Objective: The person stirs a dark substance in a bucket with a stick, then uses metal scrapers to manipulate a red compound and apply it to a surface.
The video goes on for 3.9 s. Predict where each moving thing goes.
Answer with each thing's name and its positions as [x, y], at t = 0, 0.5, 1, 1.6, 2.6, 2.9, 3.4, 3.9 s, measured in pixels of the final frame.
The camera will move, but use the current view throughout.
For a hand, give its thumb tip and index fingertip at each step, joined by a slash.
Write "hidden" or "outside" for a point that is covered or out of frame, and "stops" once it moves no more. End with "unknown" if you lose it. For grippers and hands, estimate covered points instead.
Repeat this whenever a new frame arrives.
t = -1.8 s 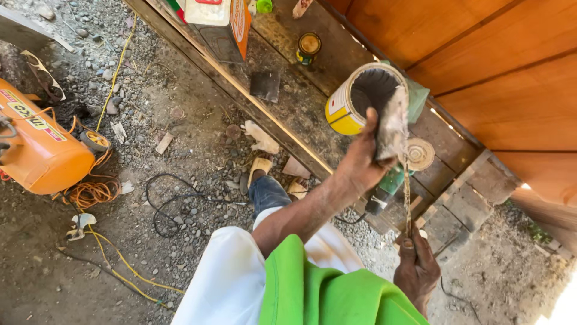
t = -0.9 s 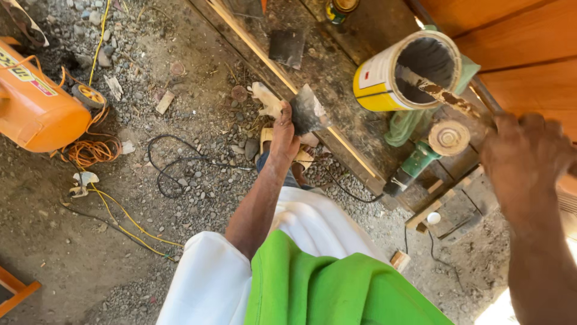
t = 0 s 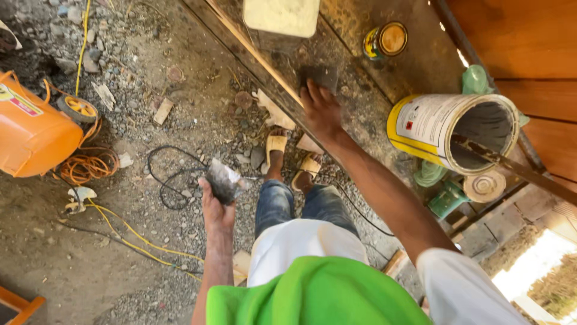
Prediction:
metal scraper with a blob of grey filler: [225, 181] [220, 177] [233, 171] [241, 168] [283, 180] [284, 179] [315, 174] [365, 193]
dark metal scraper with black grip: [319, 79] [355, 94] [357, 124] [331, 177] [379, 193] [354, 208] [363, 212] [347, 212]
left hand: [202, 181]/[216, 169] [192, 178]/[207, 167] [207, 168]/[223, 160] [210, 165]/[229, 160] [265, 162]/[280, 160] [263, 170]/[279, 168] [310, 155]/[317, 152] [363, 172]/[374, 173]
right hand: [309, 101]/[305, 80] [364, 100]/[382, 84] [357, 128]/[361, 127] [336, 185]/[341, 183] [386, 200]/[386, 192] [358, 207]/[363, 209] [365, 212]/[368, 214] [355, 207]/[359, 210]

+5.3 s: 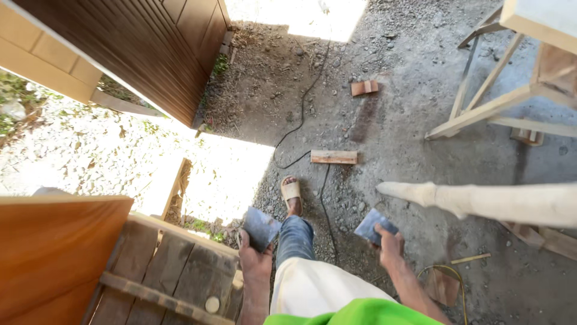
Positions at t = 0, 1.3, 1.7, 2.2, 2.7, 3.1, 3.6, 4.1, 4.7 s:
metal scraper with a blob of grey filler: [261, 227] outside outside outside outside outside outside stops
dark metal scraper with black grip: [376, 227] outside outside outside outside outside outside outside outside
left hand: [243, 231]/[252, 223] outside outside outside outside outside outside outside outside
right hand: [376, 224]/[378, 224] outside outside outside outside outside outside outside outside

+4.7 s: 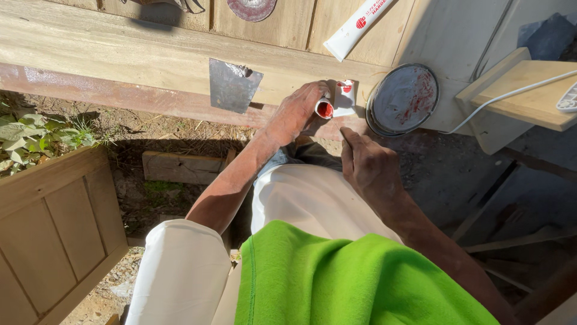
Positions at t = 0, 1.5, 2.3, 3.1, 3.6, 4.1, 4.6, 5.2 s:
dark metal scraper with black grip: [345, 137] [337, 118] [334, 119] [338, 118] [334, 117] [326, 123] [329, 122] [325, 119]
cut-open white tube of red hardener, nozzle half: [324, 107] [329, 109] [329, 108] [326, 103] [322, 107] [314, 107] stops
left hand: [317, 113]/[325, 91] [321, 115]/[325, 93] [317, 111]/[325, 90] [317, 113]/[322, 91] [313, 117]/[332, 91] [308, 107]/[322, 98] [299, 113]/[320, 95] [301, 113]/[322, 95]
right hand: [344, 142]/[343, 128] [336, 132]/[337, 121] [337, 126]/[336, 117] [338, 129]/[339, 120] [340, 126]/[344, 125] [336, 130]/[337, 130] [335, 132]/[341, 130] [330, 123]/[335, 124]

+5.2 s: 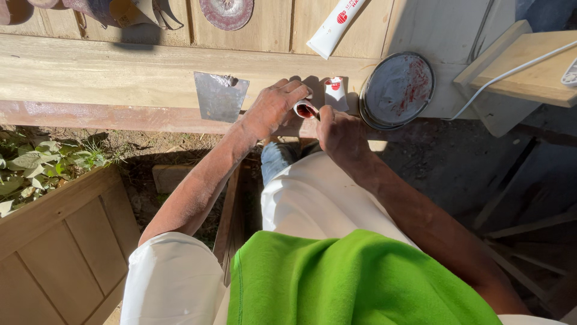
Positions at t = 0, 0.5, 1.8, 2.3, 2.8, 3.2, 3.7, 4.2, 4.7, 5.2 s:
dark metal scraper with black grip: [316, 115] [316, 105] [306, 105] [306, 102] [302, 98] [301, 104] [305, 98] [305, 97] [322, 110] [351, 114]
cut-open white tube of red hardener, nozzle half: [304, 107] [303, 96] [303, 74] hidden hidden hidden [300, 76] [281, 65] stops
left hand: [292, 111]/[310, 90] [297, 109]/[295, 84] [287, 63]/[293, 70] unknown
right hand: [321, 119]/[326, 119] [316, 111]/[322, 114] [309, 113]/[311, 107] [305, 110]/[307, 104] [303, 104]/[303, 97] [304, 110]/[302, 99] [304, 107]/[302, 100] [306, 106]/[304, 97] [326, 115]/[332, 106] [347, 118]/[351, 116]

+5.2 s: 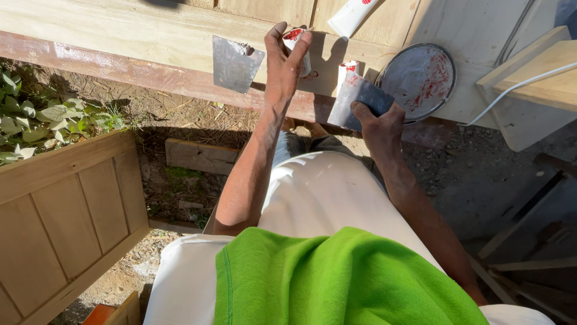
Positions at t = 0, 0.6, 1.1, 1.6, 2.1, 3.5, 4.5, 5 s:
dark metal scraper with black grip: [359, 102] [363, 116] [341, 110] [343, 121] [368, 107] [322, 103] [317, 103] [315, 101]
cut-open white tube of red hardener, nozzle half: [298, 50] [268, 72] [258, 87] [267, 94] [281, 72] [301, 79] stops
left hand: [298, 41]/[281, 26] [279, 68]/[255, 52] [219, 80]/[261, 75] [229, 73]/[272, 87] [274, 64]/[283, 57] [286, 73]/[304, 69] [278, 65]/[306, 71] [285, 65]/[309, 71]
right hand: [354, 105]/[359, 105] [358, 117]/[366, 110] [337, 114]/[342, 110] [337, 127]/[343, 117] [360, 114]/[367, 109] [321, 109]/[322, 94] [317, 108]/[316, 94] [317, 107]/[315, 91]

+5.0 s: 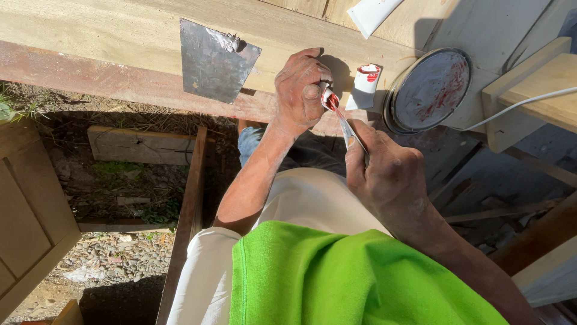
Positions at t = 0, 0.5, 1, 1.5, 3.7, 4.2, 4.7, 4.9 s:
dark metal scraper with black grip: [351, 132] [342, 123] [335, 115] [325, 115] [319, 101] [326, 99] [377, 113] [383, 122]
cut-open white tube of red hardener, nozzle half: [328, 97] [321, 92] [319, 91] [314, 91] hidden hidden [301, 54] [304, 47]
left hand: [314, 84]/[329, 82] [299, 76]/[323, 80] [299, 75]/[320, 78] [296, 73]/[318, 77] unknown
right hand: [352, 140]/[351, 120] [344, 134]/[343, 113] [337, 122]/[334, 109] [325, 115]/[327, 109] [322, 98]/[325, 101] [333, 103]/[337, 96] [377, 114]/[382, 109] [381, 125]/[383, 119]

